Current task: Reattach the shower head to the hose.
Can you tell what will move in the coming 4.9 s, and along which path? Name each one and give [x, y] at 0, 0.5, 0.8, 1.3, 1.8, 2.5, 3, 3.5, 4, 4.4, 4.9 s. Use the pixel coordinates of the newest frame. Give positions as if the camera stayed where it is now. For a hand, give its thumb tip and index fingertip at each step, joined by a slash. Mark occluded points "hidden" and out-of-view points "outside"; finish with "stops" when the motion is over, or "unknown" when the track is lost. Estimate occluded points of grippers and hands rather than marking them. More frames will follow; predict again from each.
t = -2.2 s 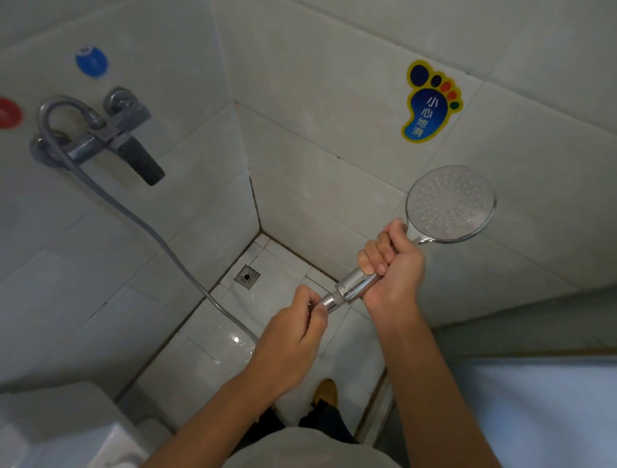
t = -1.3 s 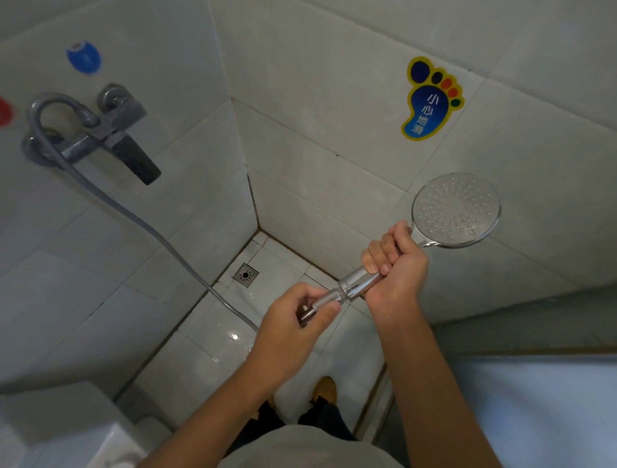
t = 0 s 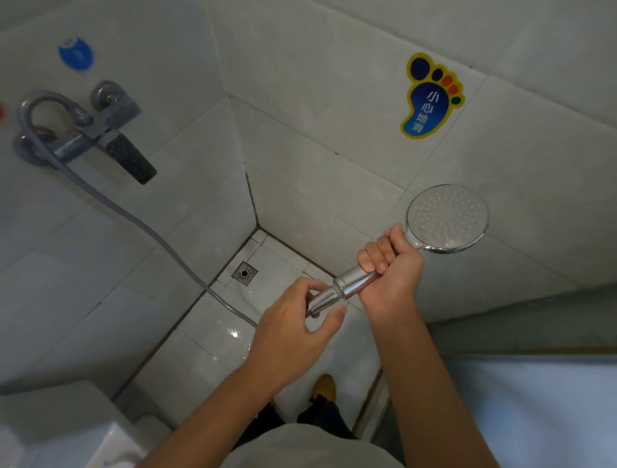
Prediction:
flexible metal shower hose: [210, 291] [208, 292] [213, 287] [207, 289] [211, 284] [208, 293] [208, 289] [218, 278] [208, 288] [206, 283] [212, 281]
left hand: [337, 304]/[334, 296] [335, 304]/[327, 300] [330, 305]/[321, 292] [326, 298]/[331, 315] [316, 290]/[326, 326] [325, 293]/[332, 315] [332, 298]/[336, 305] [326, 289]/[334, 281] [320, 285]/[328, 311] [319, 284]/[335, 308] [331, 279]/[342, 305]
right hand: [392, 224]/[390, 241] [391, 225]/[390, 241] [389, 228]/[387, 243] [388, 227]/[387, 246] [383, 224]/[383, 247] [387, 227]/[387, 249] [385, 225]/[385, 249] [384, 230]/[384, 248] [381, 229]/[383, 248] [379, 225]/[380, 247] [385, 231]/[387, 250]

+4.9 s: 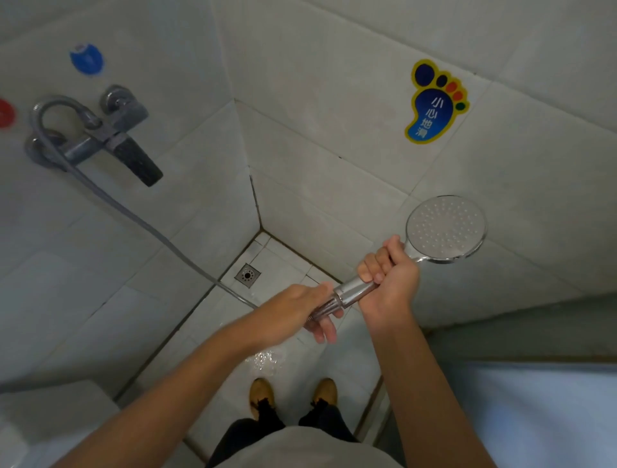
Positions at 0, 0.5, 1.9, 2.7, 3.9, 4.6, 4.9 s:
chrome handheld shower head: [420, 250] [424, 247] [432, 261] [426, 252] [383, 223] [341, 194] [335, 185]
flexible metal shower hose: [217, 283] [208, 295] [206, 300] [207, 298] [201, 299] [178, 299] [154, 267]
left hand: [334, 283]/[345, 309] [337, 284]/[349, 307] [340, 316]/[331, 314] [340, 303]/[345, 321] [326, 304]/[338, 326] [155, 206]/[161, 217] [146, 179]/[143, 183]
right hand: [388, 236]/[390, 254] [391, 233]/[392, 254] [394, 243]/[395, 259] [393, 238]/[393, 262] [344, 244]/[347, 265] [300, 226]/[312, 245] [294, 213]/[305, 232]

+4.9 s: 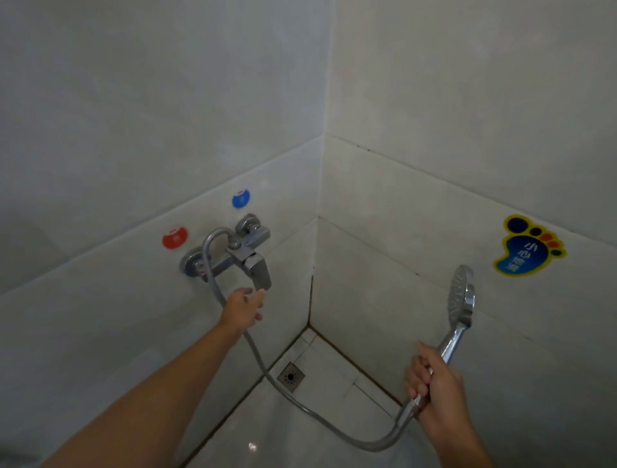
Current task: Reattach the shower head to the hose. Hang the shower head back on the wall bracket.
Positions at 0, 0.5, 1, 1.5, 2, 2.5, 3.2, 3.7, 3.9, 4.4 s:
chrome handheld shower head: [460, 323] [442, 311] [428, 312] [428, 308] [420, 294] [419, 301] [413, 300] [417, 299] [422, 301] [413, 300]
flexible metal shower hose: [278, 386] [252, 389] [270, 380] [267, 382] [274, 387] [290, 388] [269, 396] [287, 373] [279, 380] [265, 405]
left hand: [262, 291]/[254, 292] [258, 290]/[261, 307] [262, 291]/[267, 305] [263, 295]/[267, 305] [259, 291]/[264, 305] [259, 290]/[264, 304] [260, 291]/[265, 303] [262, 294]/[264, 303] [262, 294]/[264, 303] [257, 291]/[253, 302]
right hand: [414, 344]/[431, 368] [394, 323]/[402, 341] [385, 325]/[394, 341] [389, 326]/[399, 344] [399, 322]/[405, 332] [402, 323]/[412, 337] [395, 327]/[406, 336] [395, 322]/[401, 331] [396, 321]/[402, 330] [389, 323]/[399, 331]

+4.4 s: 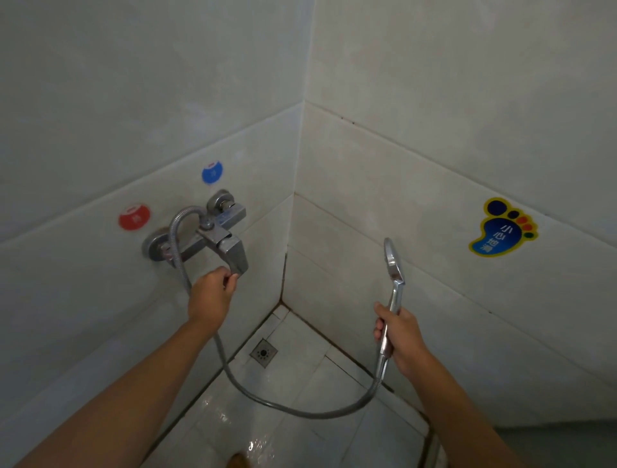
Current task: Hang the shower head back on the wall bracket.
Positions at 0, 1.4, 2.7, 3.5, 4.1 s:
chrome handheld shower head: [397, 283] [291, 175] hidden hidden hidden
flexible metal shower hose: [247, 395] [319, 393] outside outside outside
chrome faucet lever: [234, 256] [264, 248] hidden hidden hidden
left hand: [233, 276]/[229, 288] [311, 260]/[314, 264] unknown
right hand: [373, 306]/[382, 314] [300, 214]/[286, 217] unknown

